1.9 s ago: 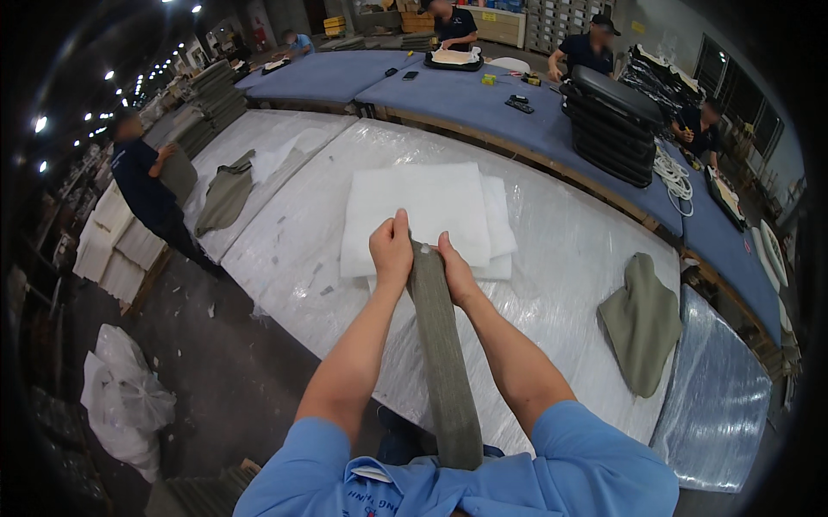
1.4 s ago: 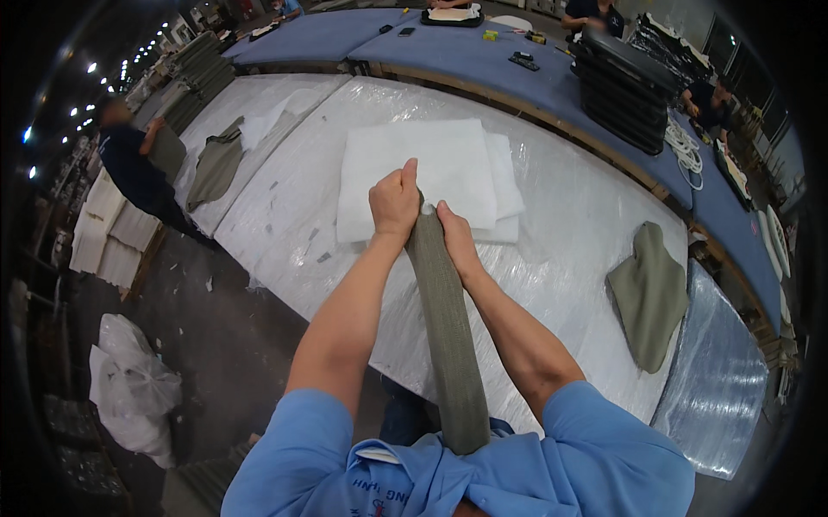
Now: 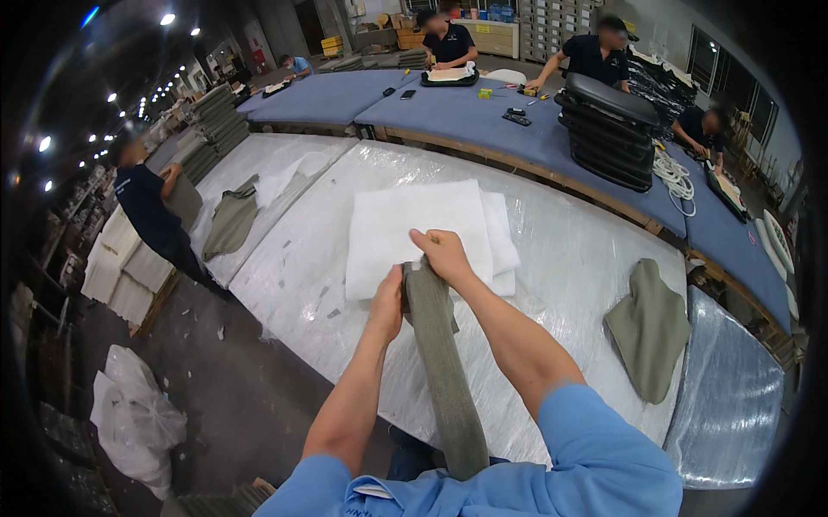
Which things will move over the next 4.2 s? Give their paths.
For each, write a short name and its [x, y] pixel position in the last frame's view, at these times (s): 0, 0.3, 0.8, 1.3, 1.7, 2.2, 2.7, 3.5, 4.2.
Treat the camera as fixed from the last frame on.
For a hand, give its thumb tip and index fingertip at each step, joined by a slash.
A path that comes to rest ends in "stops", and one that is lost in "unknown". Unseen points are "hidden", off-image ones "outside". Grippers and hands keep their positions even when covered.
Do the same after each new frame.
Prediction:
olive green fabric-covered cushion: [444, 368] [441, 369] [437, 365] [445, 363] [438, 360] [445, 375] [416, 384] [427, 357] [421, 398]
left hand: [396, 264]/[415, 268] [373, 271]/[383, 276] [380, 256]/[389, 268] [387, 234]/[394, 259] [387, 227]/[388, 254] [445, 275]/[421, 269] [334, 312]/[341, 313] [390, 385]/[398, 382] [419, 369]/[392, 330]
right hand: [409, 234]/[421, 255] [412, 249]/[404, 266] [403, 253]/[394, 269] [418, 253]/[415, 273] [410, 252]/[410, 273] [412, 224]/[421, 252] [480, 303]/[490, 316] [501, 291]/[466, 275] [432, 372]/[428, 350]

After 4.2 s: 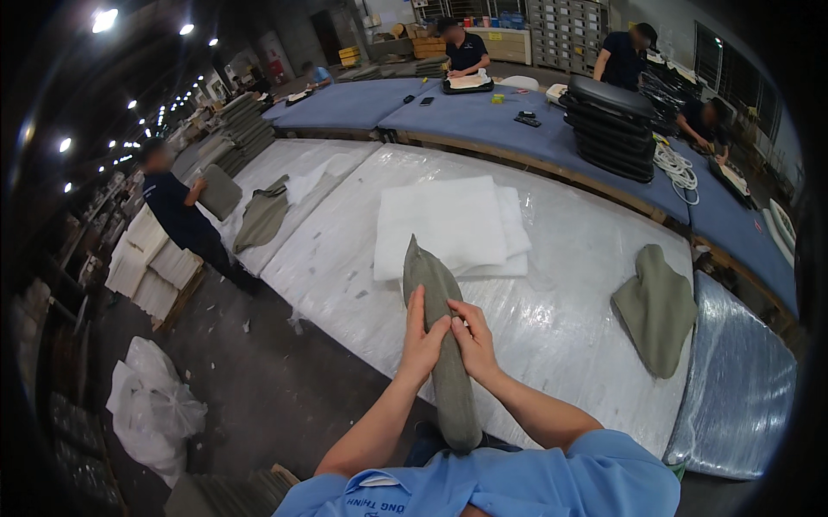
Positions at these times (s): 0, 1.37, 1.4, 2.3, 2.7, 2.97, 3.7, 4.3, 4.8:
left hand: [443, 319]/[419, 287] [403, 233]/[411, 240] [402, 232]/[409, 239] [408, 206]/[414, 222] [416, 226]/[441, 248] [417, 232]/[433, 254] [436, 235]/[443, 236] [454, 246]/[447, 262] [424, 248]/[423, 245]
right hand: [454, 320]/[450, 301] [420, 248]/[410, 257] [418, 248]/[408, 258] [430, 246]/[428, 266] [443, 227]/[441, 240] [432, 218]/[441, 244] [456, 223]/[453, 241] [440, 223]/[457, 243] [449, 227]/[436, 240]

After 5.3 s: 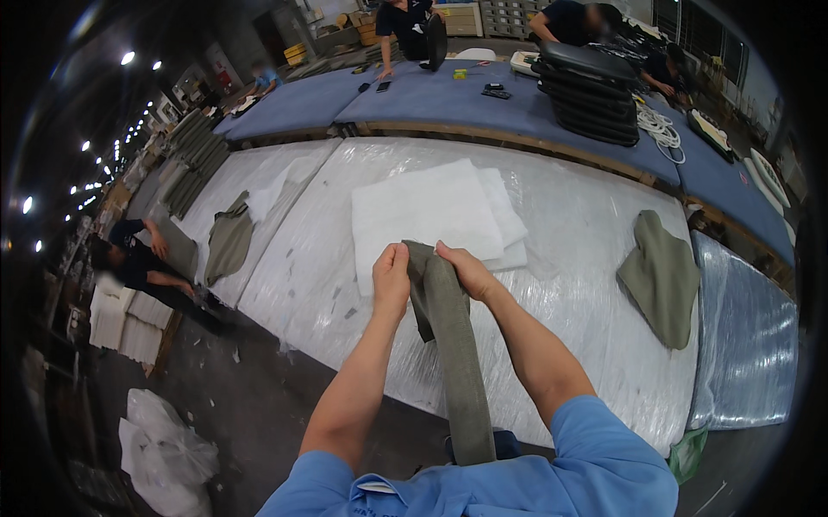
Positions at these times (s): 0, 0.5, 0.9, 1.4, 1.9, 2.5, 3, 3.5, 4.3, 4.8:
olive green fabric-covered cushion: [459, 355] [454, 358] [451, 365] [419, 339] [408, 324] [459, 399] [495, 421] [499, 420] [488, 439] [485, 441]
left hand: [404, 242]/[414, 253] [422, 213]/[416, 240] [444, 251]/[432, 241] [324, 269]/[329, 270] [302, 339]/[309, 335] [366, 397]/[390, 393] [427, 395]/[425, 387] [449, 381]/[452, 372] [451, 376]/[451, 371] [467, 366]/[460, 375]
right hand: [437, 239]/[425, 263] [443, 247]/[432, 271] [449, 244]/[445, 248] [532, 351]/[519, 355] [524, 273]/[504, 282] [599, 313]/[568, 333] [630, 370]/[605, 389] [610, 368]/[598, 386] [490, 370]/[496, 372] [491, 356]/[501, 363]

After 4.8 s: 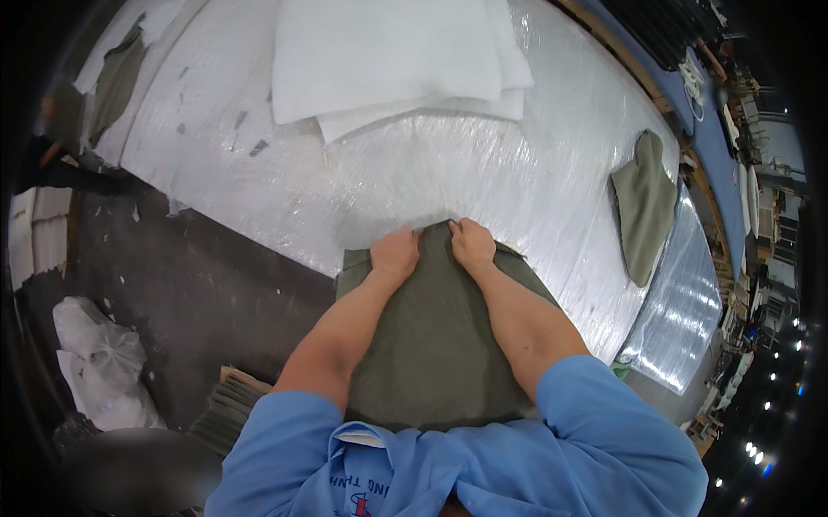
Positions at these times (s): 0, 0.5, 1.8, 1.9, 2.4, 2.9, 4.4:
olive green fabric-covered cushion: [433, 333] [437, 328] [430, 334] [430, 335] [463, 340] [485, 335] [494, 273]
left hand: [419, 231]/[407, 239] [417, 218]/[403, 228] [375, 242]/[370, 241] [373, 242]/[368, 241] [357, 340]/[367, 329] [301, 349]/[350, 341] [424, 316]/[379, 255]
right hand: [451, 222]/[460, 232] [453, 228]/[462, 226] [475, 226]/[484, 233] [473, 224]/[482, 232] [533, 298]/[522, 278] [623, 305]/[577, 308] [571, 322]/[590, 259]

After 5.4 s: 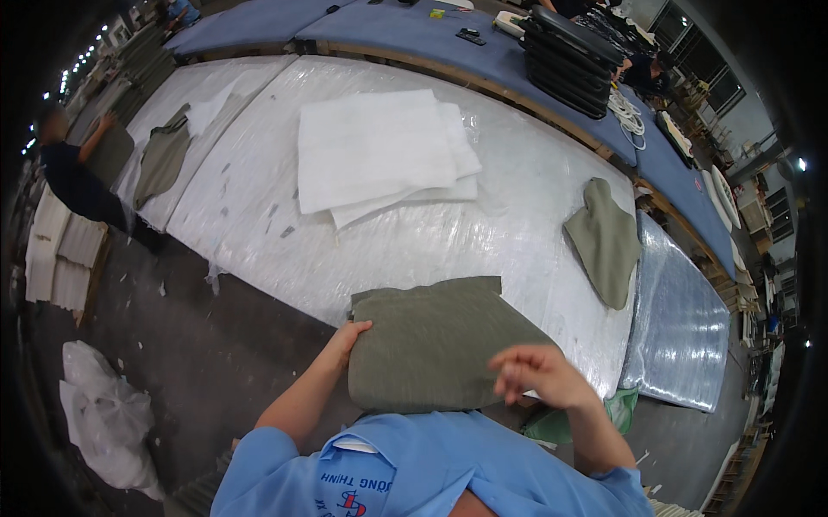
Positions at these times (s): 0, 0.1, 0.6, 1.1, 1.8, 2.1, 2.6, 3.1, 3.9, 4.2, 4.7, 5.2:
olive green fabric-covered cushion: [440, 346] [430, 345] [424, 356] [429, 360] [433, 359] [435, 356] [432, 355] [443, 347] [440, 365] [439, 345] [468, 303] [455, 282]
left hand: [371, 320]/[377, 323] [365, 321]/[365, 321] [366, 324]/[349, 324] [412, 298]/[404, 272] [422, 277]/[415, 283] [420, 280]/[408, 283] [380, 285]/[371, 293] [370, 329]/[347, 322] [369, 308]/[356, 328] [358, 313]/[356, 320] [359, 308]/[367, 297] [324, 267]/[356, 267]
right hand: [500, 365]/[489, 365] [480, 302]/[469, 302] [447, 291]/[443, 284] [440, 278]/[444, 275] [448, 268]/[452, 276] [450, 273]/[456, 278] [472, 273]/[474, 277] [499, 299]/[514, 297] [475, 291]/[492, 311] [500, 288]/[494, 307] [569, 287]/[543, 283] [575, 249]/[532, 254]

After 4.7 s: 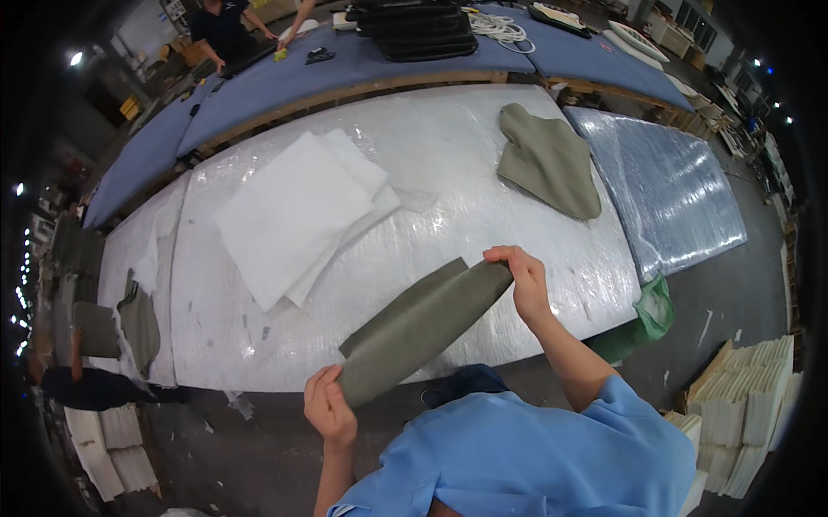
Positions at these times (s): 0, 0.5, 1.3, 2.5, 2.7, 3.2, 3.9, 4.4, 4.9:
olive green fabric-covered cushion: [420, 327] [402, 312] [428, 340] [375, 416] [375, 404] [379, 388] [462, 359] [467, 353] [469, 338]
left hand: [331, 384]/[336, 369] [289, 365]/[316, 346] [325, 391]/[352, 369] [333, 440]/[320, 429] [347, 425]/[337, 409] [356, 403]/[350, 385] [441, 396]/[429, 389] [465, 393]/[459, 386] [464, 386]/[454, 379]
right hand: [514, 251]/[489, 259] [505, 204]/[467, 234] [520, 240]/[491, 260] [316, 433]/[322, 440] [312, 419]/[344, 430] [321, 405]/[366, 412] [406, 435]/[434, 421] [422, 423]/[430, 418] [426, 400]/[434, 382]

